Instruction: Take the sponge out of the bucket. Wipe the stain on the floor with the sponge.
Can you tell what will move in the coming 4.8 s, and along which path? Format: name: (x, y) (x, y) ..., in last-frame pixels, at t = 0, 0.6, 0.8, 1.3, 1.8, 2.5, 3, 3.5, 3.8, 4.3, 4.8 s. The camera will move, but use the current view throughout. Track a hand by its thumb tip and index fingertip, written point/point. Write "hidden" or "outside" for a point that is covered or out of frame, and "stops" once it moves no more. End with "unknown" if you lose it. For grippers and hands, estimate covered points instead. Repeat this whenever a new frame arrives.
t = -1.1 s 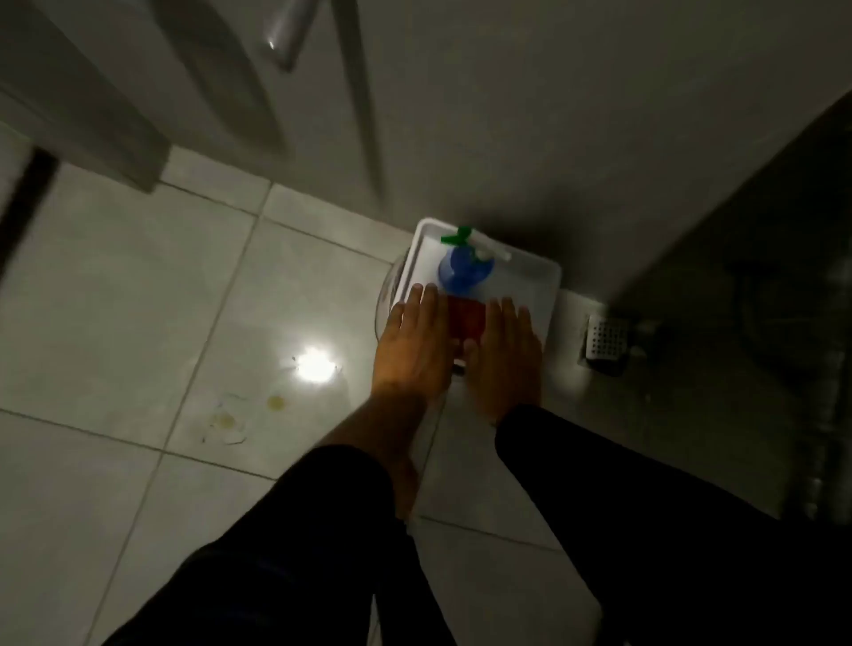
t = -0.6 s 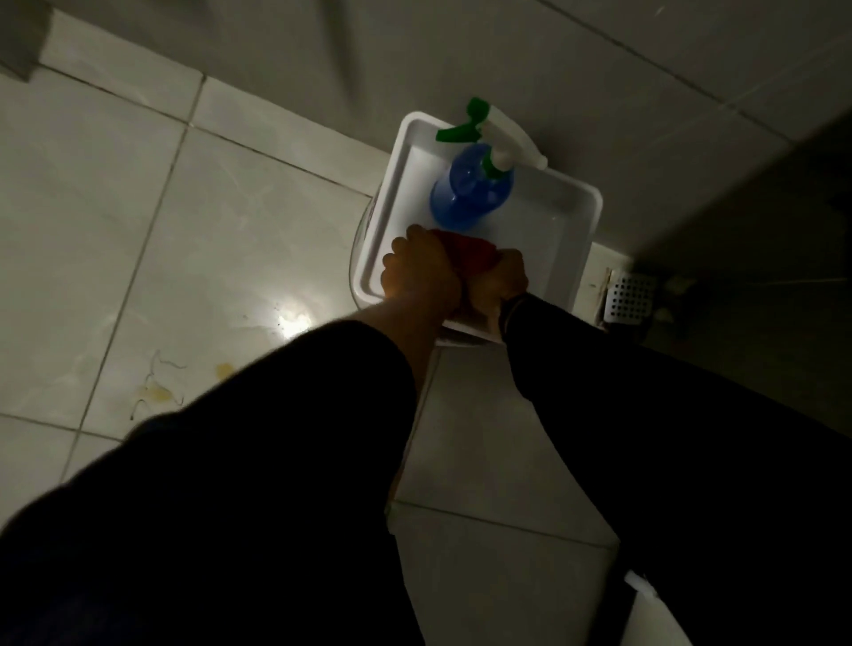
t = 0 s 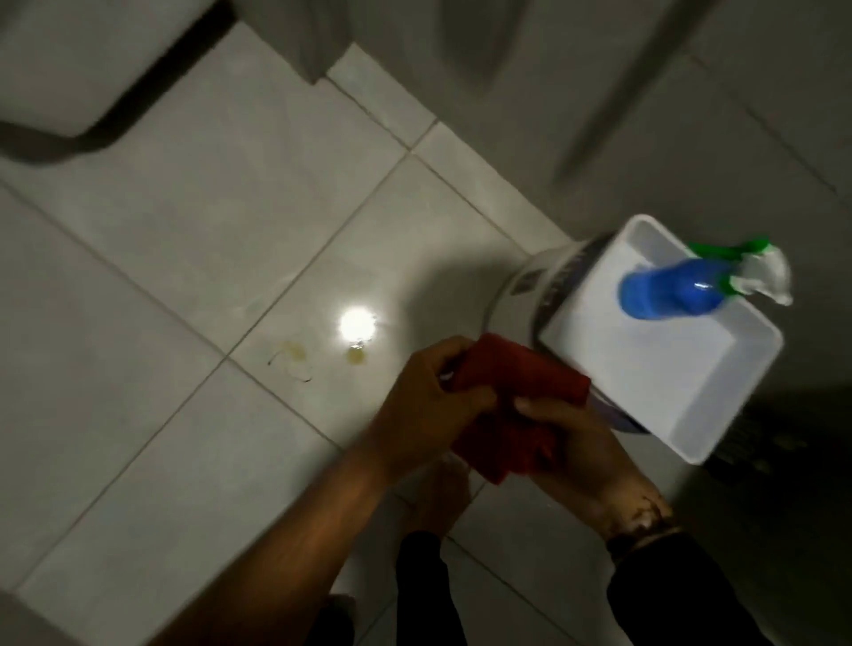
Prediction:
red sponge cloth: (516, 404) (285, 316) (273, 321) (292, 323) (334, 304) (283, 331) (264, 323) (372, 335) (264, 302) (319, 303) (315, 391)
left hand: (478, 394)/(477, 358) (243, 397)/(216, 376) stops
right hand: (487, 408)/(471, 372) (286, 341)/(274, 301) (262, 345)/(252, 305) (274, 341)/(277, 302) (308, 323)/(322, 284) (276, 351)/(268, 313) (252, 354)/(243, 316) (357, 351)/(368, 313) (258, 331)/(248, 293) (306, 318)/(305, 284) (321, 406)/(296, 386)

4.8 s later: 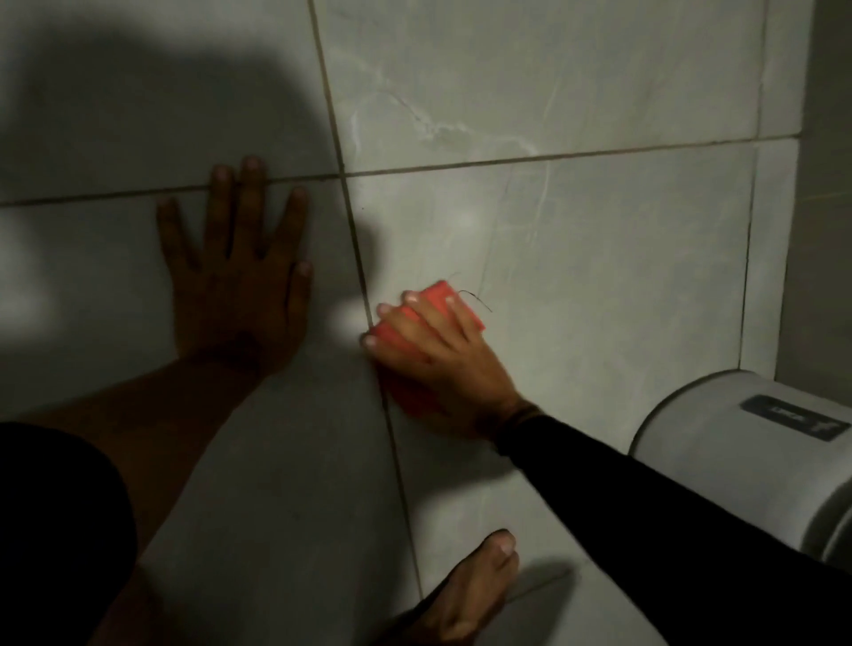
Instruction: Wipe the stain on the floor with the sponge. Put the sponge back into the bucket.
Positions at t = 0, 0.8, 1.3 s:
red sponge cloth: (426, 344) (525, 430) outside
left hand: (297, 262)/(282, 185) (430, 353)/(393, 315) outside
right hand: (410, 369)/(394, 310) (543, 419)/(542, 390) outside

